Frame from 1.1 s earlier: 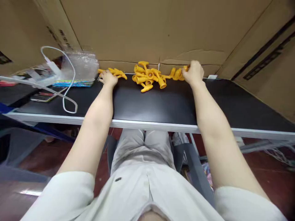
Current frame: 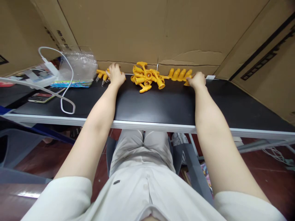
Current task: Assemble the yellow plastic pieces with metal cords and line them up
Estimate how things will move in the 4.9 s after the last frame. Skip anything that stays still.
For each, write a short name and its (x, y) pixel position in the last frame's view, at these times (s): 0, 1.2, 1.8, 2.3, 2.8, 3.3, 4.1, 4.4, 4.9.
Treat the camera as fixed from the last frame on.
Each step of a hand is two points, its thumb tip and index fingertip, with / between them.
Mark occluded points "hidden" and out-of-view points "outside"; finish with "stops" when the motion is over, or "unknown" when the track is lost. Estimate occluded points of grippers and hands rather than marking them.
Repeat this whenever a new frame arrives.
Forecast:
yellow plastic corkscrew sleeve: (189, 81) (193, 76) stops
yellow plastic corkscrew sleeve: (160, 83) (160, 83) (161, 83) (162, 71) (154, 73) (154, 73) (155, 74) (156, 73) (172, 71)
yellow T-handle corkscrew: (154, 73) (154, 73) (155, 74) (152, 64) (144, 71) (144, 73) (145, 74) (144, 74) (136, 67)
left hand: (124, 75)/(124, 67) (126, 75)/(128, 67) (138, 76)/(142, 68) (149, 76)/(153, 64) (145, 76)/(148, 69) (144, 77)/(147, 71) (144, 78)/(147, 71) (144, 77)/(147, 71) (138, 74)/(140, 68)
right hand: (187, 80)/(191, 77) (185, 84)/(188, 82) (156, 83)/(162, 81) (161, 73)/(162, 70) (156, 75)/(155, 71) (156, 75)/(155, 73) (157, 75)/(155, 72) (157, 75)/(156, 71) (166, 71)/(168, 69)

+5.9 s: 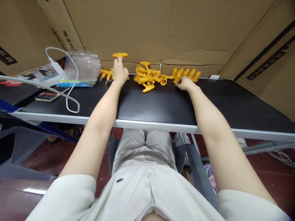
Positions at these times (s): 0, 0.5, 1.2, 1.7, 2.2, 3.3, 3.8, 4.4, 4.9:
yellow T-handle corkscrew: (120, 56) (116, 64) (112, 71) stops
yellow plastic corkscrew sleeve: (163, 81) (163, 81) (163, 81) (169, 79) (175, 70) (156, 72) (155, 74) (155, 73) (157, 74)
yellow T-handle corkscrew: hidden hidden hidden (161, 77) (169, 64) (146, 70) (145, 74) (147, 73) (148, 79)
left hand: (130, 68)/(127, 61) (127, 76)/(123, 68) (120, 73)/(112, 75) (122, 76)/(120, 67) (136, 72)/(139, 56) (146, 76)/(149, 68) (148, 79)/(147, 76) (147, 79)/(151, 71) (150, 80)/(148, 79)
right hand: (176, 85)/(176, 85) (171, 86)/(175, 84) (167, 83)/(164, 75) (168, 84)/(170, 77) (173, 74)/(175, 69) (157, 72)/(155, 71) (160, 71)/(154, 75) (158, 75)/(155, 74) (163, 67)/(156, 72)

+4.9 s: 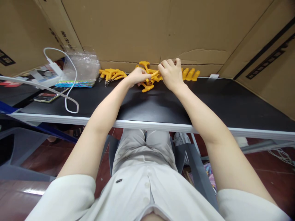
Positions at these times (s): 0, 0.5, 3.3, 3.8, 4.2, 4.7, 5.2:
yellow plastic corkscrew sleeve: (156, 74) (156, 74) hidden (180, 77) (180, 78) (181, 76) hidden
yellow T-handle corkscrew: (147, 79) (147, 81) (110, 68) stops
yellow plastic corkscrew sleeve: hidden hidden (139, 80) (139, 80) (139, 80) (141, 79) (140, 64)
left hand: (150, 79)/(147, 78) (151, 78)/(150, 82) (122, 82)/(117, 72) (122, 77)/(118, 74) (125, 76)/(116, 70) (144, 83)/(142, 82) (142, 70)/(142, 62)

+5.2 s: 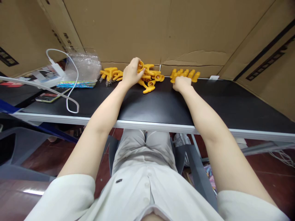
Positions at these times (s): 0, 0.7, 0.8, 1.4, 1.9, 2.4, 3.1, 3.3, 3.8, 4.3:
yellow plastic corkscrew sleeve: (140, 65) (156, 72) (156, 72) (157, 73) (158, 69) (159, 70) (157, 73) (157, 73) (155, 75) (158, 74)
yellow T-handle corkscrew: (141, 73) (143, 71) (143, 70) (145, 68) (145, 66) (145, 73) (147, 71) (147, 73) (146, 74) (148, 76)
left hand: (142, 71)/(143, 63) (156, 77)/(161, 62) (156, 78)/(161, 62) (153, 76)/(162, 63) (143, 67)/(149, 66) (146, 75)/(148, 71) (146, 75)/(150, 69) (147, 77)/(149, 71) (146, 78)/(148, 72) (150, 80)/(148, 78)
right hand: (173, 83)/(175, 77) (151, 75)/(152, 69) (152, 75)/(152, 72) (153, 77)/(152, 67) (161, 73)/(158, 67) (164, 70)/(158, 67) (159, 77)/(157, 73) (163, 73)/(159, 70) (159, 79)/(156, 75) (164, 71)/(158, 69)

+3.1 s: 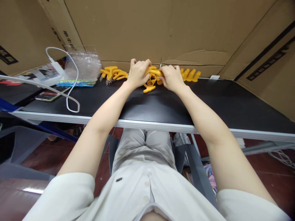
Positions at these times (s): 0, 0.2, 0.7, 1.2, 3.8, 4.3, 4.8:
yellow plastic corkscrew sleeve: (157, 72) (158, 72) (156, 75) (158, 73) (190, 77) (191, 74) (191, 74)
yellow T-handle corkscrew: (148, 70) (148, 72) (147, 73) (148, 75) (114, 69) (111, 69) (114, 69)
yellow plastic corkscrew sleeve: hidden hidden hidden hidden (141, 81) (141, 81) (147, 78)
left hand: (147, 75)/(151, 68) (147, 76)/(150, 70) (147, 77)/(149, 71) (150, 79)/(149, 77) (122, 75)/(120, 75) (127, 74)/(128, 73) (143, 89)/(147, 89)
right hand: (160, 76)/(157, 73) (164, 73)/(160, 69) (160, 78)/(157, 75) (165, 70)/(159, 68) (186, 81)/(187, 79) unknown

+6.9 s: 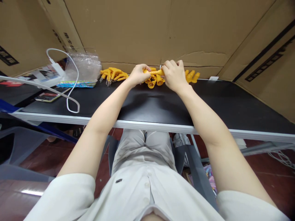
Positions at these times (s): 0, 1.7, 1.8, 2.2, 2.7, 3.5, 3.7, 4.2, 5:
yellow T-handle corkscrew: (147, 74) (151, 81) (149, 81) (118, 63) (111, 67) (102, 74) (102, 74) (102, 74) (99, 77)
yellow plastic corkscrew sleeve: (159, 72) (166, 70) (166, 70) (168, 71) (168, 71) (182, 65) (198, 65) (196, 82) (194, 79)
left hand: (149, 75)/(150, 73) (152, 85)/(150, 86) (151, 85)/(149, 85) (126, 71)/(125, 64) unknown
right hand: (158, 72)/(156, 70) (169, 68)/(163, 66) (170, 68)/(164, 66) (171, 72)/(166, 67) (170, 71)/(166, 68) (178, 66)/(180, 63) (194, 69)/(198, 64) (194, 82)/(195, 80) (190, 83)/(190, 80)

